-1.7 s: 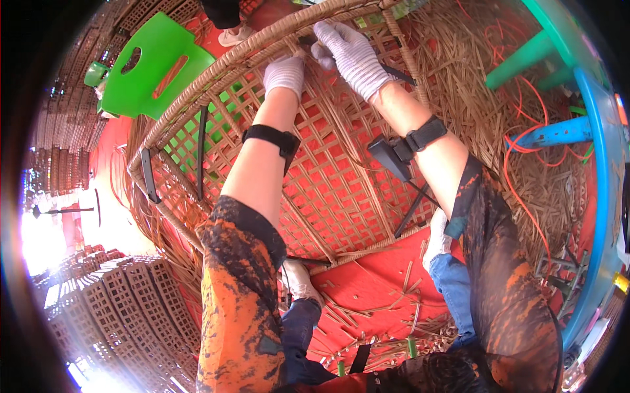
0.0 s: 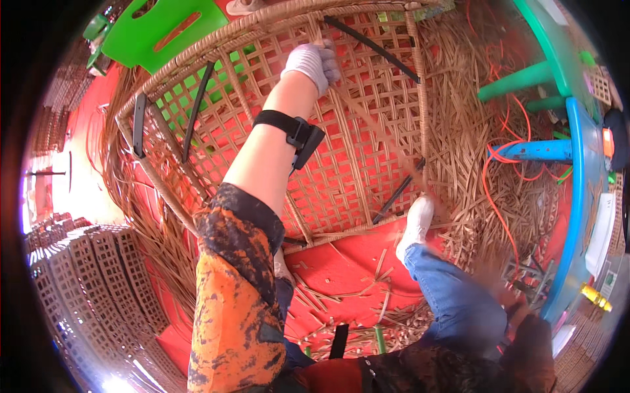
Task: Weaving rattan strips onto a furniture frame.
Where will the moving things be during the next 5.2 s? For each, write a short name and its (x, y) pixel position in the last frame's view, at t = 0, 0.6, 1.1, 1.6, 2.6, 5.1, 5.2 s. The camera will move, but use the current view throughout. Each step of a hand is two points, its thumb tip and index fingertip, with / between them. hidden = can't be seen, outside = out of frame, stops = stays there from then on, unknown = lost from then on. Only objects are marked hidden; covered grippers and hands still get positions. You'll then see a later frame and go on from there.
long tan rattan strip: (386, 142) (381, 150) (323, 138) (303, 95) (317, 151) (322, 38) (319, 37)
left hand: (319, 43)/(325, 45) (298, 53)/(305, 59) (293, 65)/(301, 64) (298, 34)/(299, 46) (288, 39)/(273, 48) (295, 37)/(298, 45) (293, 37)/(296, 44)
right hand: (478, 242)/(481, 230) (441, 211)/(441, 211) (305, 34)/(295, 45) (319, 54)/(324, 58) (313, 58)/(311, 57) (336, 38)/(346, 37) (334, 34)/(345, 37)

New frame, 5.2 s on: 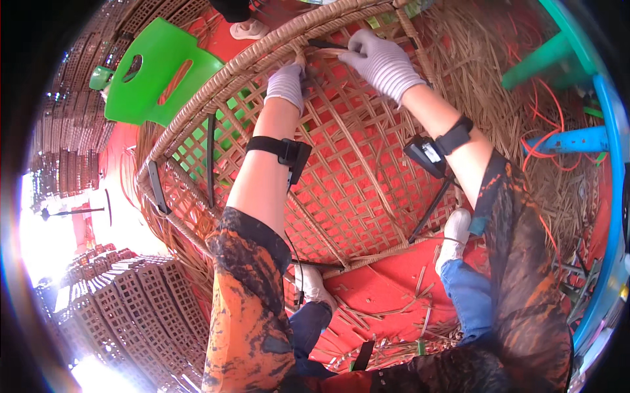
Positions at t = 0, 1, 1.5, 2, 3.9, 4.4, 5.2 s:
long tan rattan strip: (327, 53) (292, 80) (409, 119) (387, 150) (353, 99) (469, 236) (338, 178)
left hand: (300, 57)/(306, 64) (292, 57)/(305, 56) (312, 55)/(311, 56) (303, 63)/(311, 70) (321, 51)/(323, 61) (309, 65)/(317, 63) (317, 71)/(325, 83)
right hand: (339, 49)/(353, 49) (268, 137)/(277, 131) (524, 249)/(524, 237) (482, 180)/(474, 169) (339, 156)/(357, 149) (505, 192)/(507, 200) (322, 69)/(315, 65)

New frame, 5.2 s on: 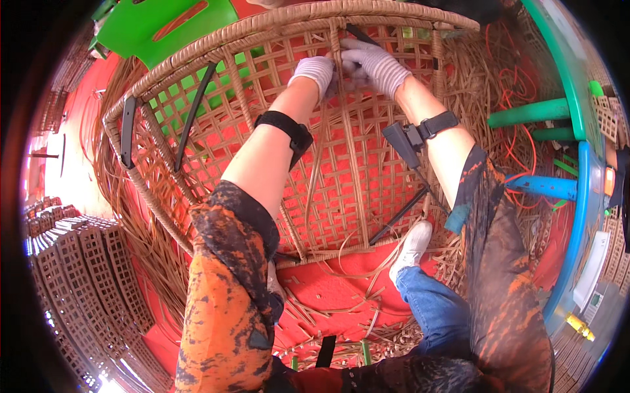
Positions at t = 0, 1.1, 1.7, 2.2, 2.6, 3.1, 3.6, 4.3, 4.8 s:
long tan rattan strip: (317, 167) (398, 132) (347, 50) (298, 187) (317, 172) (403, 186) (308, 229) (348, 237) (359, 194)
left hand: (327, 55)/(330, 69) (330, 61)/(329, 78) (345, 58)/(334, 57) (336, 52)/(327, 56) (333, 59)/(339, 73) (343, 64)/(351, 76) (327, 64)/(328, 67) (347, 70)/(330, 74) (336, 71)/(342, 87)
right hand: (341, 54)/(332, 48) (461, 259)/(462, 254) (353, 38)/(361, 39) (310, 266)/(308, 259) (356, 56)/(347, 54) (354, 53)/(357, 58) (365, 270)/(356, 259) (383, 307)/(390, 291) (351, 78)/(343, 76)

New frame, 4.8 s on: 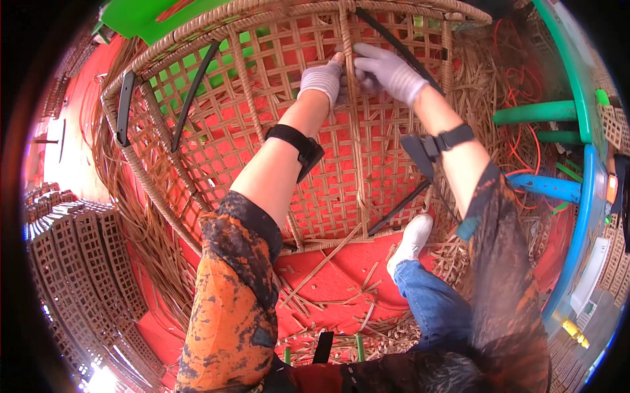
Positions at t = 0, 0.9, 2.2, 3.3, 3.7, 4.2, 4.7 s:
long tan rattan strip: (358, 182) (394, 145) (507, 183) (323, 110) (334, 157) (363, 94) (274, 209)
left hand: (340, 56)/(346, 73) (351, 62)/(353, 76) (339, 72)/(336, 68) (346, 56)/(342, 53) (338, 61)/(342, 77) (359, 74)/(350, 82) (335, 68)/(341, 76)
right hand: (356, 63)/(348, 61) (361, 59)/(376, 70) unknown

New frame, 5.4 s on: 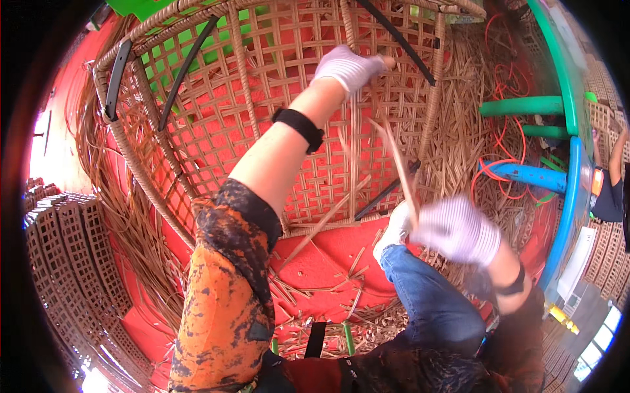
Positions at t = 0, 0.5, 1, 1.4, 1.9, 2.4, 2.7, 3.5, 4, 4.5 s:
long tan rattan strip: (399, 162) (386, 163) (391, 154) (356, 87) (400, 147) (370, 132) (406, 150) (358, 171) (331, 206) (338, 184)
left hand: (374, 62)/(356, 64) (345, 59)/(346, 58) (339, 58)/(343, 66) (352, 66)/(356, 68) (356, 54)/(353, 52) (353, 56)/(341, 53) (363, 63)/(353, 57) (343, 67)/(352, 74) (365, 76)/(347, 76) (347, 79)/(354, 85)
right hand: (416, 233)/(422, 229) (445, 189)/(445, 172) (361, 58)/(364, 53) (363, 67)/(366, 66) (441, 256)/(430, 252) (465, 271)/(467, 254) (373, 78)/(378, 79) (371, 69)/(361, 62) (349, 298)/(360, 287) (361, 77)/(351, 75)

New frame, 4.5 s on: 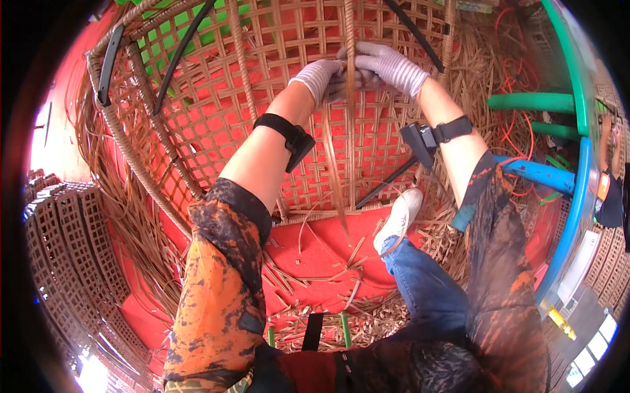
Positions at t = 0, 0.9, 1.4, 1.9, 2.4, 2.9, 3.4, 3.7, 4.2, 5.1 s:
long tan rattan strip: (333, 172) (349, 148) (414, 135) (388, 105) (331, 178) (357, 121) (310, 181) (337, 182) (337, 186) (346, 184)
left hand: (343, 63)/(351, 69) (340, 72)/(344, 74) (355, 65)/(353, 66) (355, 58)/(344, 63) (347, 71)/(341, 73) (346, 78)/(354, 82) (343, 76)/(341, 75) (340, 76)/(343, 84) (340, 79)/(338, 80) (330, 78)/(323, 75)
right hand: (357, 60)/(348, 58) (369, 74)/(369, 76) (435, 256)/(435, 247) (365, 71)/(368, 73) (337, 229)/(341, 224) (356, 73)/(351, 73) (367, 231)/(364, 222) (349, 77)/(339, 72) (376, 91)/(371, 91) (342, 80)/(348, 78)

